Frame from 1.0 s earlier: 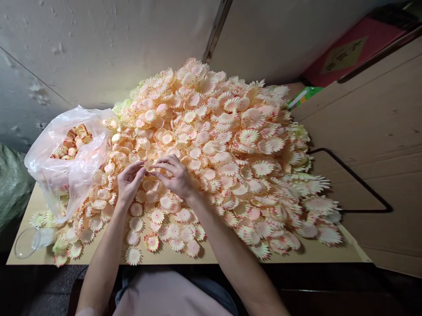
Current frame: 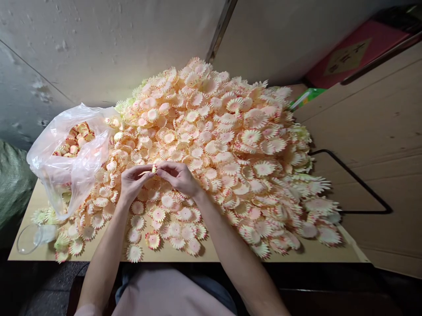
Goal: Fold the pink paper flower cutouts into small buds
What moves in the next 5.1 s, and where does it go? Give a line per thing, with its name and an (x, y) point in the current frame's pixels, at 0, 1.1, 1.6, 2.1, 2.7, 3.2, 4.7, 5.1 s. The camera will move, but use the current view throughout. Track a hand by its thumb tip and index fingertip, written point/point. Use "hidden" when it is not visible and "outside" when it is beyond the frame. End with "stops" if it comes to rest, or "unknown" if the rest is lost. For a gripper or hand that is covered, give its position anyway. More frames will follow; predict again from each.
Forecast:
left hand: (153, 175)/(152, 168) (145, 167)/(146, 170) (147, 168)/(144, 165) (154, 172)/(153, 173) (152, 171)/(154, 172) (152, 170)/(153, 172) (151, 171)/(149, 168) (148, 170)/(147, 166)
right hand: (158, 174)/(154, 174) (159, 169)/(157, 171) (160, 168)/(157, 169) (156, 170)/(154, 173) (156, 171)/(155, 173) (157, 170)/(157, 171) (160, 167)/(157, 168) (175, 155)/(175, 157)

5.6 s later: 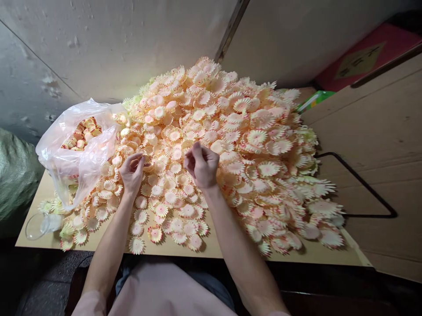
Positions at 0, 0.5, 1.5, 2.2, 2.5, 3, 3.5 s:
left hand: (145, 159)/(143, 156) (136, 157)/(142, 154) (149, 162)/(146, 152) (153, 168)/(147, 159) (154, 167)/(150, 161) (156, 166)/(154, 165) (153, 164)/(153, 164)
right hand: (193, 145)/(185, 158) (133, 243)/(133, 237) (187, 150)/(185, 139) (151, 164)/(152, 167) (153, 162)/(155, 166) (157, 170)/(157, 170) (158, 165)/(162, 170)

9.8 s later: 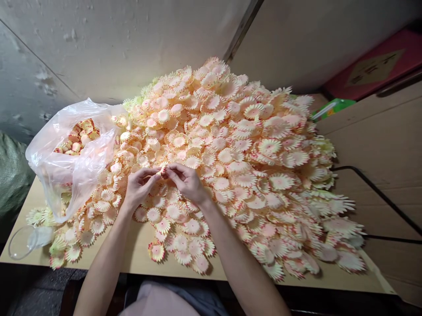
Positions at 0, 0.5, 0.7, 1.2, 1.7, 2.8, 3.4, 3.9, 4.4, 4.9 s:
small stack of pink paper flower cutouts: (164, 171) (155, 171) (155, 171) (156, 170) (153, 171) (150, 167) (155, 171) (146, 170) (150, 166) (153, 167)
left hand: (160, 178)/(160, 174) (151, 171)/(153, 175) (154, 174)/(154, 175) (156, 173)/(157, 174) (151, 171)/(152, 174) (150, 171)/(153, 171) (153, 170)/(153, 171) (145, 167)/(146, 170) (148, 169)/(149, 169) (151, 171)/(152, 169)
right hand: (167, 172)/(162, 174) (161, 172)/(157, 175) (159, 172)/(157, 177) (160, 172)/(159, 177) (164, 167)/(165, 172) (153, 171)/(153, 173) (171, 149)/(169, 155) (156, 167)/(163, 164) (154, 166)/(152, 169) (157, 167)/(156, 175)

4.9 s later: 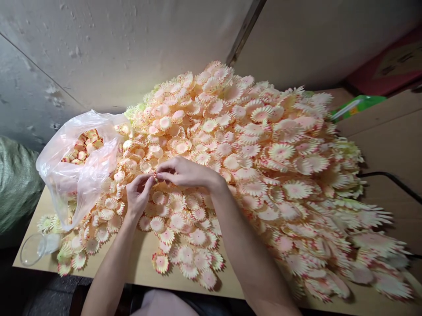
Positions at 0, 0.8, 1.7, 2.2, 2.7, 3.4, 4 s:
left hand: (154, 179)/(155, 177) (150, 179)/(149, 181) (158, 182)/(156, 176) (159, 181)/(150, 164) (154, 179)/(155, 174) (156, 181)/(150, 174) (153, 179)/(145, 174)
right hand: (159, 176)/(158, 184) (167, 166)/(170, 171) (182, 139)/(185, 135) (157, 175)/(155, 177) (159, 179)/(156, 183) (159, 179)/(159, 171) (167, 173)/(167, 167)

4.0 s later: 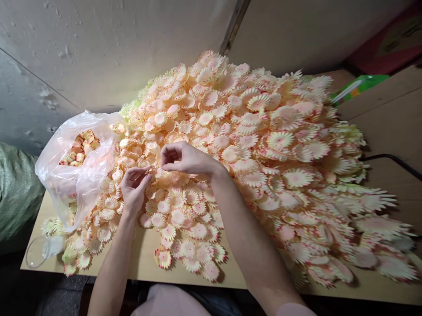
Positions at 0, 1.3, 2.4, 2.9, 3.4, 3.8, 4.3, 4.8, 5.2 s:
right hand: (165, 170)/(164, 164) (157, 171)/(156, 174) (155, 173)/(154, 172) (155, 176)/(156, 169) (152, 180)/(156, 170) (154, 175)/(157, 167) (153, 175)/(156, 167) (152, 177)/(154, 168) (153, 173)/(155, 166)

